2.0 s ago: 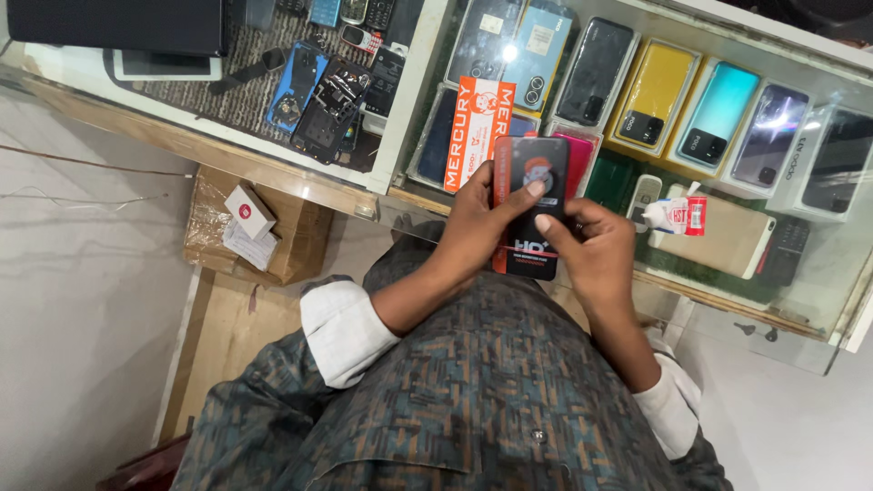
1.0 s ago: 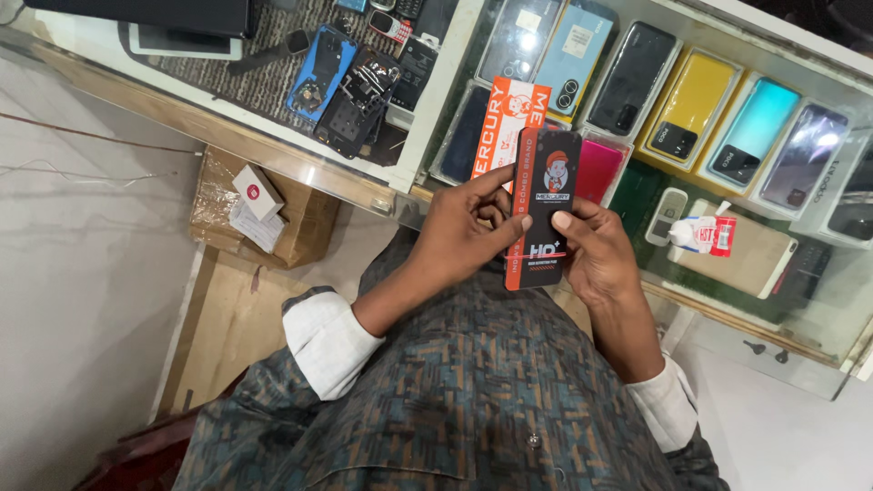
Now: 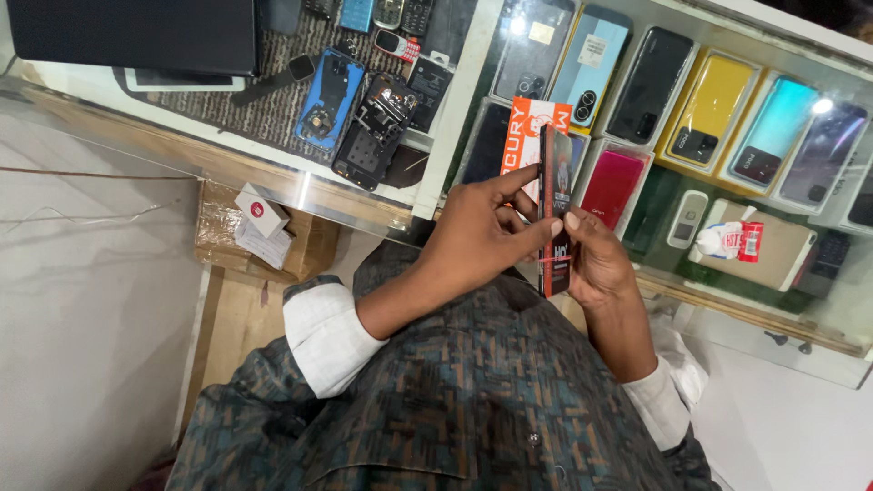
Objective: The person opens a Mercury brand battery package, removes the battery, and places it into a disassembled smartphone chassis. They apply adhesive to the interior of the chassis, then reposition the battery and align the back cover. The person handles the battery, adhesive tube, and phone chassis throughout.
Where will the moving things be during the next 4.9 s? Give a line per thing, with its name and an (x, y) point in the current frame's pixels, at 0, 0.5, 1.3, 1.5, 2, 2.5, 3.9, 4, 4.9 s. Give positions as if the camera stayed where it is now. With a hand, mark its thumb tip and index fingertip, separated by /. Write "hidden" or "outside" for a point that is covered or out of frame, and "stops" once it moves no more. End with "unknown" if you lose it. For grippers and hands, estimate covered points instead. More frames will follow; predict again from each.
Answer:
smartphone with Mercury screen film and open back: (555, 210) (550, 184) (523, 162) stops
white and red adhesive tube: (730, 241) (730, 241) (730, 241) (718, 244) (638, 261) (608, 238) (619, 237) (621, 239) (621, 264)
small white tube cap: hidden hidden hidden hidden hidden hidden (827, 315) (825, 311) (830, 342)
left hand: (554, 229)/(552, 168) (488, 191)/(488, 158) (502, 210)/(510, 187) (566, 248)/(577, 225) (733, 260)/(728, 227) (707, 268)/(713, 239) (731, 323)/(747, 263) (731, 327)/(747, 265) (767, 362)/(785, 310)
right hand: (569, 211)/(547, 206) (547, 175)/(551, 176) (637, 160)/(655, 145) (747, 214)/(810, 193) (722, 281)/(725, 261) (794, 216)/(803, 216) (827, 322)/(815, 294) (827, 323)/(815, 291) (834, 348)/(825, 322)

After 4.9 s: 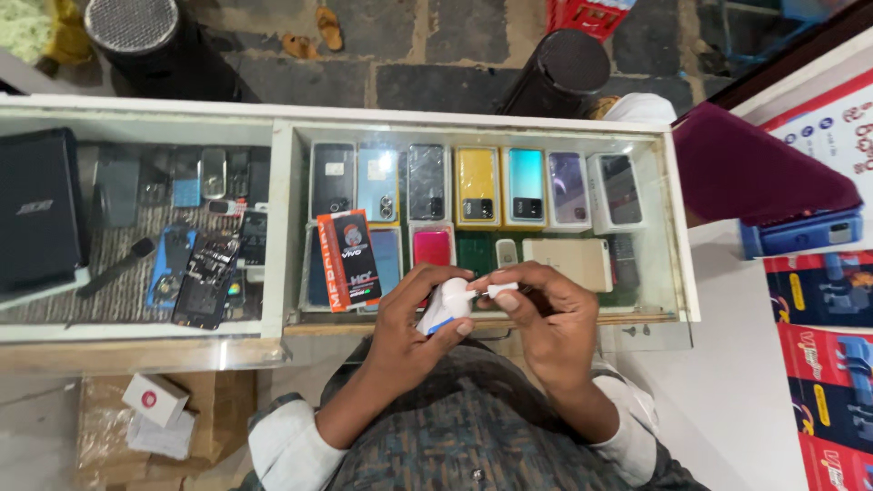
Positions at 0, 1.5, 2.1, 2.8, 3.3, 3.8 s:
white and red adhesive tube: (446, 306) (457, 309) (458, 308) (457, 306) (462, 325) (466, 340)
small white tube cap: (502, 289) (526, 287) (528, 286) (506, 287) (494, 287) (484, 294)
left hand: (473, 320)/(464, 278) (493, 331)/(480, 276) (493, 329)/(480, 274) (488, 320)/(476, 279) (480, 317)/(482, 313) (473, 319)/(490, 302)
right hand: (503, 292)/(496, 277) (527, 289)/(520, 274) (529, 287)/(522, 275) (502, 287)/(499, 277) (489, 294)/(489, 288) (479, 304)/(483, 304)

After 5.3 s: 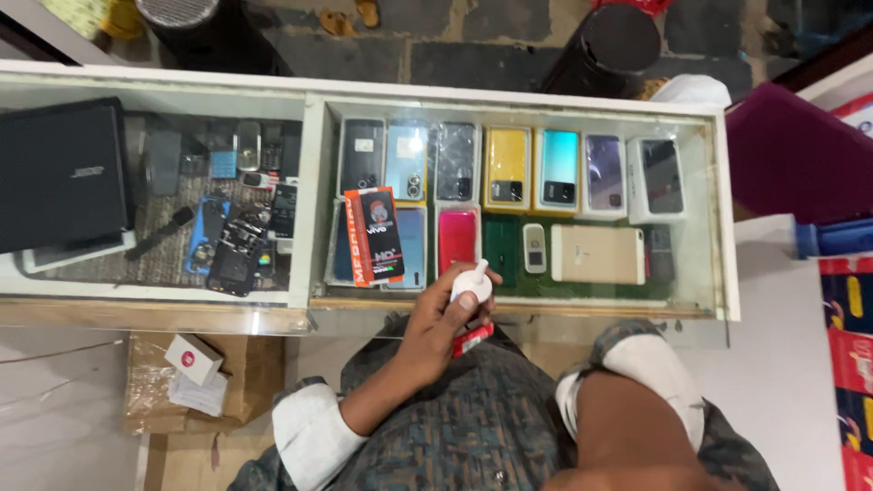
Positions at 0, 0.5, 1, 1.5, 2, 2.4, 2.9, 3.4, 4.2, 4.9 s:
white and red adhesive tube: (472, 303) (474, 302) (487, 293) (549, 304) (521, 275) (497, 329) (524, 454) outside outside outside
small white tube cap: (482, 267) (483, 263) (485, 248) (551, 264) (524, 236) (498, 298) outside outside outside outside
left hand: (473, 294)/(493, 281) (473, 287)/(496, 280) (482, 271)/(511, 240) (540, 303)/(533, 280) (522, 292)/(519, 280) (478, 362)/(483, 347) (501, 488)/(506, 474) outside outside outside

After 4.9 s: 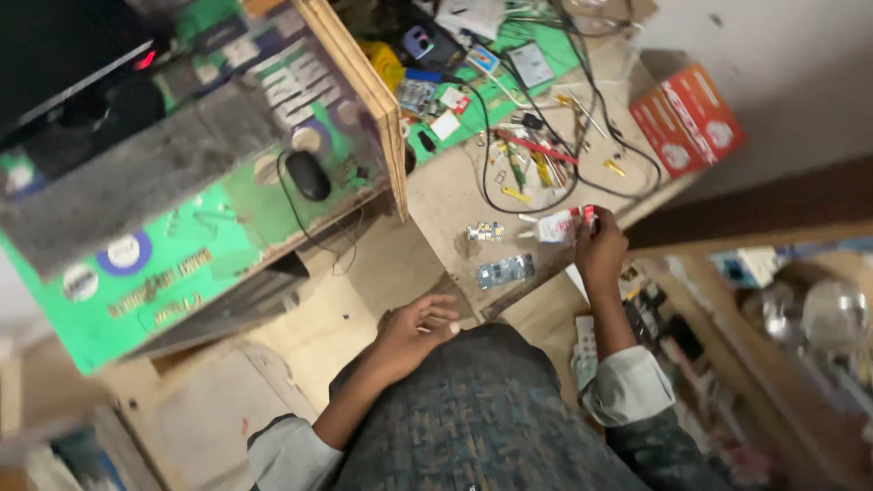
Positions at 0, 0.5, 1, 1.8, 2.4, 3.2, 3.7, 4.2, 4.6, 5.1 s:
white and red adhesive tube: (563, 225) (572, 169) (565, 167) (565, 167) hidden hidden hidden hidden hidden hidden
left hand: (456, 330)/(453, 301) (674, 340)/(664, 340) unknown
right hand: (575, 201)/(587, 188) (588, 168)/(594, 148) (506, 235)/(498, 213) (330, 382)/(316, 377) outside outside outside outside outside outside

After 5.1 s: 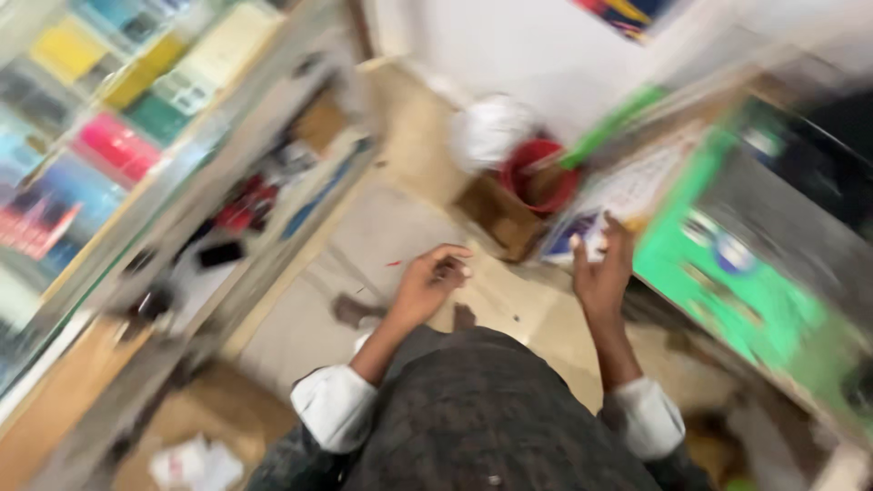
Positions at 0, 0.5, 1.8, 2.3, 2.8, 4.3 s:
smartphone with Mercury screen film and open back: (25, 221) (25, 221) (13, 185) outside outside outside
left hand: (469, 270)/(475, 251) (251, 256)/(247, 244) (17, 198)/outside outside outside outside
right hand: (572, 229)/(607, 202) (174, 315)/(54, 315) outside outside outside outside

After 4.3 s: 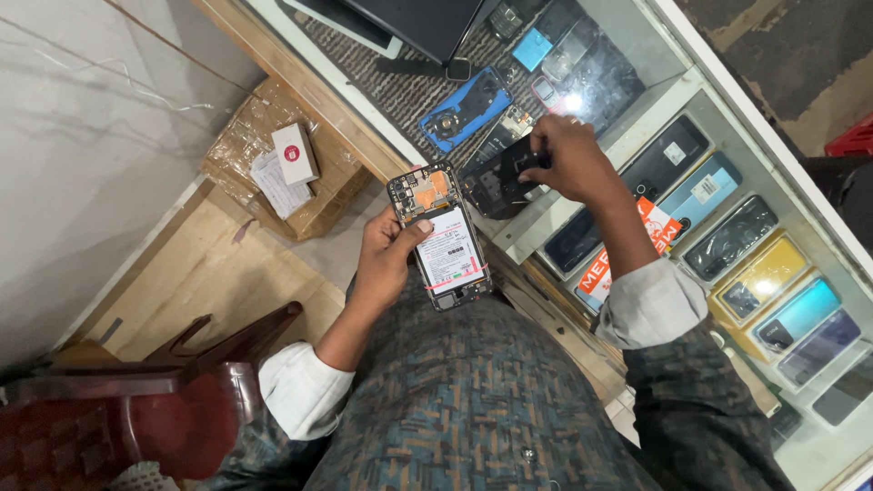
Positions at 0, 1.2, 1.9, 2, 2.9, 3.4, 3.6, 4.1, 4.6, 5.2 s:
smartphone with Mercury screen film and open back: (439, 236) (713, 408) (781, 459) (782, 462) (784, 481) outside outside (760, 485) (714, 448) (607, 396)
black motherboard cover: (522, 161) (646, 326) (659, 341) (658, 343) (661, 352) (663, 360) (658, 361) (638, 352) (616, 328) (551, 300)
left hand: (429, 220)/(437, 209) (626, 343)/(646, 316) (661, 360)/(675, 340) (664, 363)/(679, 341) (668, 378)/(680, 361) (672, 388)/(682, 365) (675, 383)/(683, 366) (668, 372)/(673, 359) (650, 346)/(658, 339) (574, 298)/(594, 279)
right hand: (508, 176)/(523, 135) (700, 345)/(726, 340) (716, 355)/(757, 342) (718, 356)/(758, 346) (717, 368)/(749, 362) (711, 369)/(764, 367) (706, 372)/(751, 350) (707, 372)/(762, 337) (670, 354)/(677, 339) (583, 317)/(586, 298)

